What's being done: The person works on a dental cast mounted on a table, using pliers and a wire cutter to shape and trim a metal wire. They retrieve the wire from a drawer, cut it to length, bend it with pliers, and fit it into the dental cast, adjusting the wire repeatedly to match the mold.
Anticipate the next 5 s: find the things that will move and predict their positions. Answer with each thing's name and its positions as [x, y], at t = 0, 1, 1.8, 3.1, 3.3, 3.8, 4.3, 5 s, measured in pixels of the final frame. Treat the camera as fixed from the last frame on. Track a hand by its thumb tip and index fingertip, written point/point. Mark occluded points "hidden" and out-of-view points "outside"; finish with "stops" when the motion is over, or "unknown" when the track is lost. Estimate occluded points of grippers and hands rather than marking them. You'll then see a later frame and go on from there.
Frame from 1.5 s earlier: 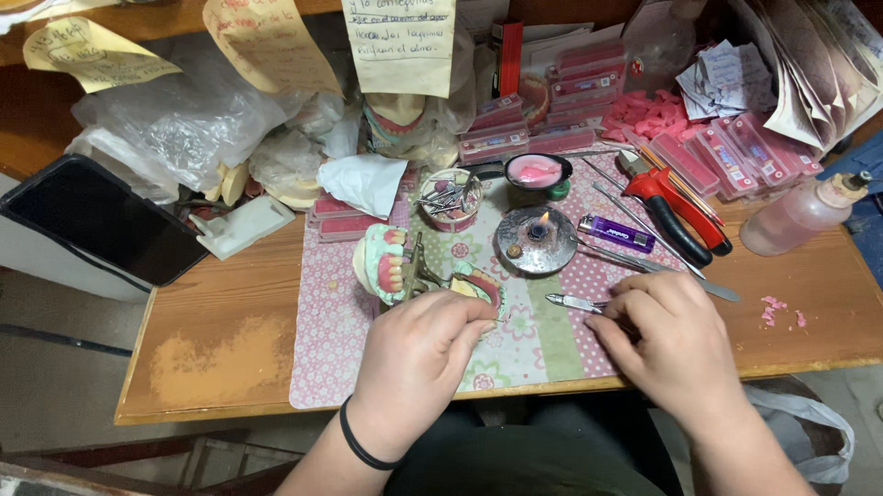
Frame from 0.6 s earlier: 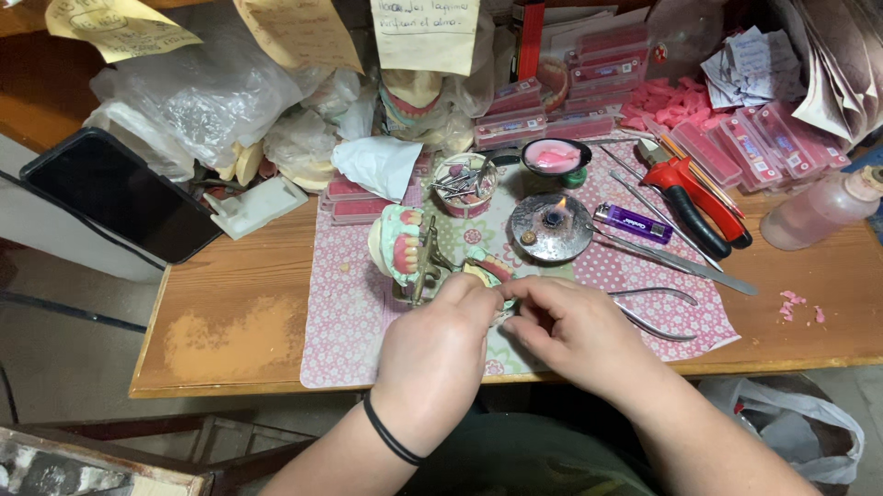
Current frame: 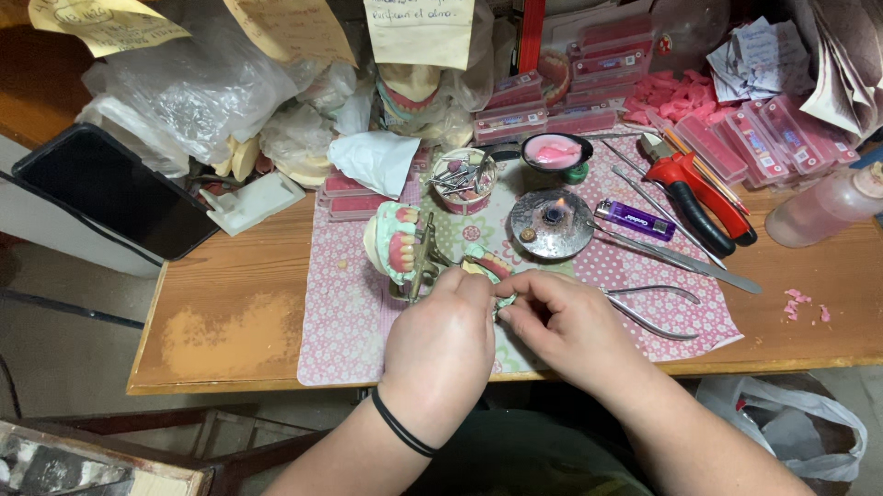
short piece of metal wire: hidden [490, 312] [490, 310] [494, 305] [500, 307] [518, 313] [556, 315] [564, 315]
left hand: [487, 304]/[479, 303] [478, 327]/[482, 300] [480, 324]/[484, 287] [486, 319]/[486, 295] [491, 302]/[487, 305] [504, 315]/[508, 310] [553, 316]/[554, 311] [561, 322]/[558, 329]
right hand: [506, 314]/[496, 296] [503, 313]/[494, 301] [503, 314]/[498, 297] [506, 312]/[499, 298] [507, 313]/[497, 299] [529, 321]/[530, 316] [559, 330]/[565, 326] [584, 319]/[571, 317]

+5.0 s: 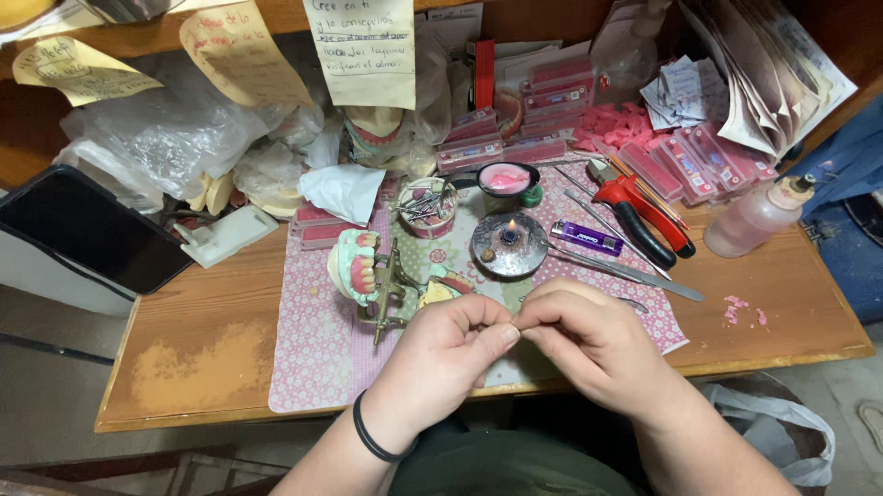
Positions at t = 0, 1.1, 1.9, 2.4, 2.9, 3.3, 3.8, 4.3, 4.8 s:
red and black wire cutters: [636, 209] [645, 204] [564, 329] [564, 330] [577, 330] [584, 329] [587, 329] [658, 278] [670, 271]
short piece of metal wire: [515, 325] [501, 292] [509, 301] [508, 301] [519, 304] [530, 306] [532, 307] [515, 319] [526, 312]
left hand: [514, 332]/[512, 339] [497, 298]/[490, 318] [504, 306]/[490, 322] [503, 303]/[488, 322] [515, 310]/[500, 326] [525, 310]/[509, 328] [527, 314]/[511, 332] [506, 323]/[494, 338] [551, 384]/[543, 400]
right hand: [529, 326]/[519, 326] [646, 243]/[667, 255] [602, 390]/[553, 364] [606, 385]/[567, 369] [586, 386]/[557, 343] [578, 363]/[561, 337] [581, 368]/[565, 338] [621, 343]/[599, 306] [636, 349]/[608, 294]

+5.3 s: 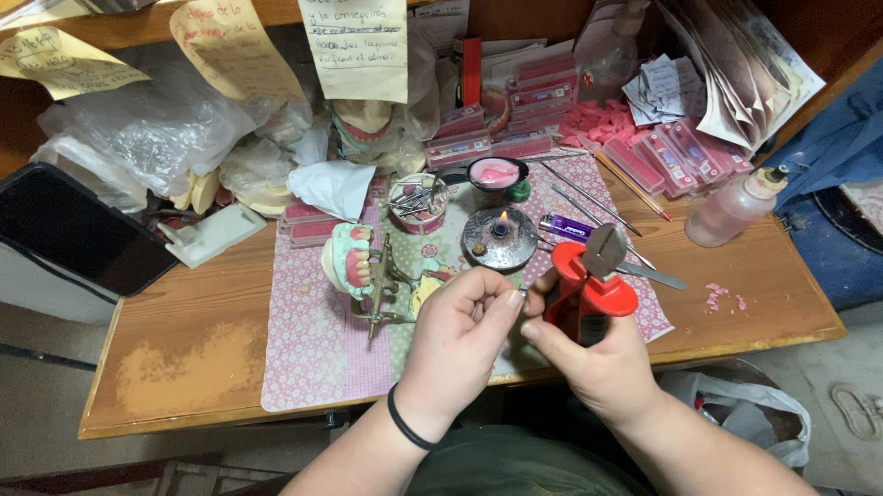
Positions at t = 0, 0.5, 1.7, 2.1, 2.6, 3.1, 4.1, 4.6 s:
red and black wire cutters: [590, 289] [576, 284] [555, 311] [546, 314] [544, 315] [546, 313] [580, 280] [607, 184]
short piece of metal wire: [524, 292] [519, 292] [502, 279] [504, 274] [501, 273] [501, 272] [519, 285] [504, 305]
left hand: [517, 294]/[520, 308] [512, 293]/[511, 306] [489, 282]/[496, 280] [490, 277]/[494, 275] [489, 279]/[493, 276] [489, 275]/[492, 276] [502, 282]/[510, 285] [492, 301]/[492, 303]
right hand: [529, 326]/[538, 292] [529, 299]/[529, 283] [572, 371]/[537, 354] [570, 377]/[529, 356] [572, 378]/[535, 363] [576, 371]/[546, 366] [564, 322]/[557, 294] [610, 225]/[639, 193]

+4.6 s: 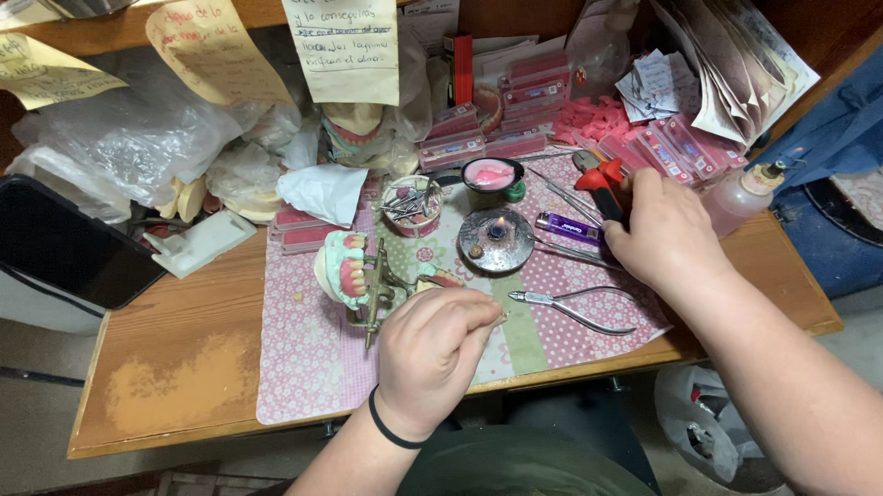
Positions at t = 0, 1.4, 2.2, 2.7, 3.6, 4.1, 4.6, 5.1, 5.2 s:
red and black wire cutters: [604, 186] [615, 204] stops
small steel pliers: [573, 306] [573, 306] [564, 312] [569, 332] [520, 364] [527, 343] [532, 335] stops
short piece of metal wire: [505, 316] [492, 332] [487, 324] [477, 319] [496, 353] [493, 323] [502, 318] stops
left hand: [492, 311]/[492, 314] [488, 334]/[487, 340] [483, 328]/[485, 343] [473, 328]/[469, 347] [487, 357]/[485, 379] [478, 324]/[483, 346] [504, 331]/[498, 324] [487, 315]/[493, 324] [488, 317]/[493, 323]
right hand: [608, 226]/[636, 194] [494, 349]/[500, 340] [577, 352]/[595, 330] [587, 349]/[568, 359] [523, 360]/[500, 364] [537, 356]/[510, 368] [538, 333]/[516, 344] stops

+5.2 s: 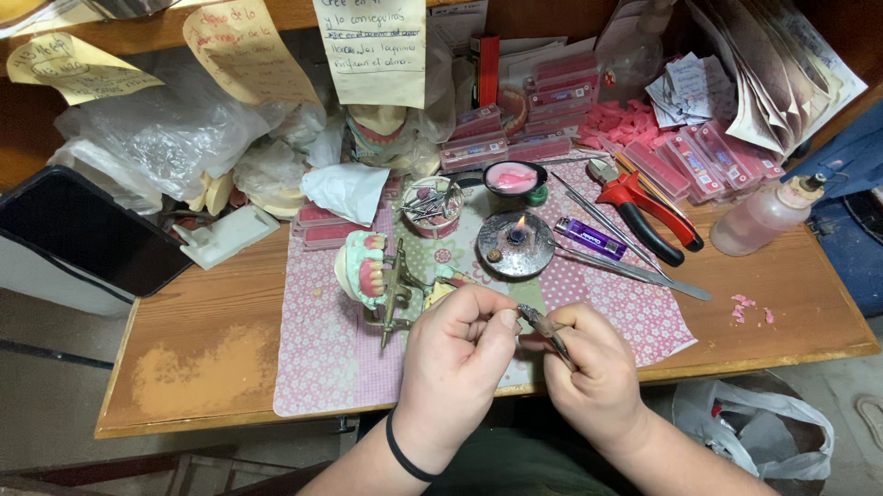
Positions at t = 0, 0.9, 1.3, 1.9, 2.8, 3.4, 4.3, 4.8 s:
small steel pliers: [549, 335] [558, 353] [568, 360] [587, 329] [575, 290] stops
dental cast on hinged articulator: [396, 281] [396, 281] [396, 281] [396, 281] [396, 281] [408, 285] [414, 275] [414, 273]
thin metal wax spatula: [606, 265] [606, 265] [606, 265] [606, 265] [594, 253] [597, 247] [596, 195] [600, 197]
short piece of metal wire: [519, 313] [528, 322] [539, 329] [523, 312] [398, 332] [405, 322] hidden hidden
left hand: [508, 315]/[513, 322] [517, 326]/[522, 325] [528, 333]/[533, 331] [507, 314]/[511, 312] [383, 341]/[388, 329] [390, 330]/[401, 323] [416, 290]/[421, 284] [416, 287]/[420, 276]
right hand: [555, 340]/[528, 342] [548, 383]/[570, 408] [558, 397]/[591, 416] [599, 359]/[577, 374] [617, 268]/[616, 272] [574, 244]/[562, 233] [607, 193]/[596, 189] [613, 194]/[599, 191]

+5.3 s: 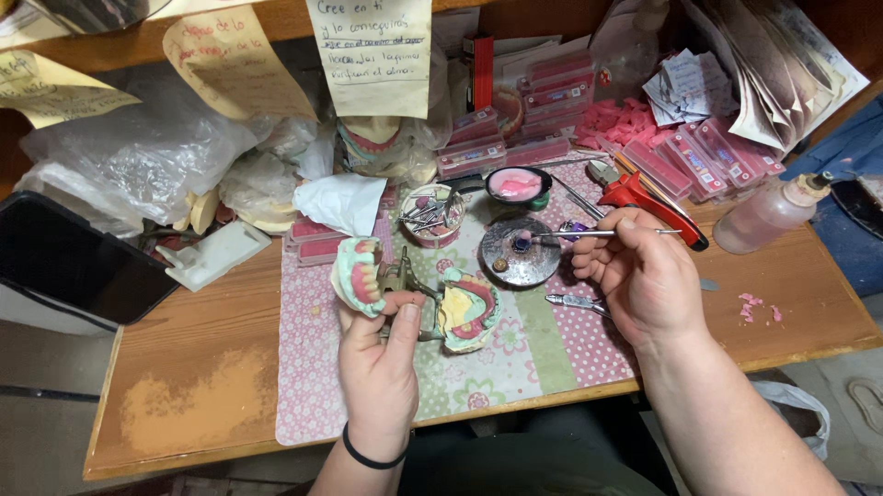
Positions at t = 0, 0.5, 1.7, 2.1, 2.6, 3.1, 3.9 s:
thin metal wax spatula: [602, 233] [602, 291] [536, 368] [612, 270] [601, 270] [618, 282] [618, 282]
left hand: [409, 307]/[416, 301] [410, 307]/[419, 302] [404, 309]/[412, 305] [417, 315]/[424, 306] [416, 325]/[424, 313] [420, 393]/[419, 390] [477, 356]/[485, 337]
right hand: [620, 226]/[605, 225] [621, 279]/[598, 285] [576, 414]/[552, 390] [629, 273]/[616, 268] [611, 274]/[599, 262] [496, 367]/[484, 355] [524, 315]/[517, 314]

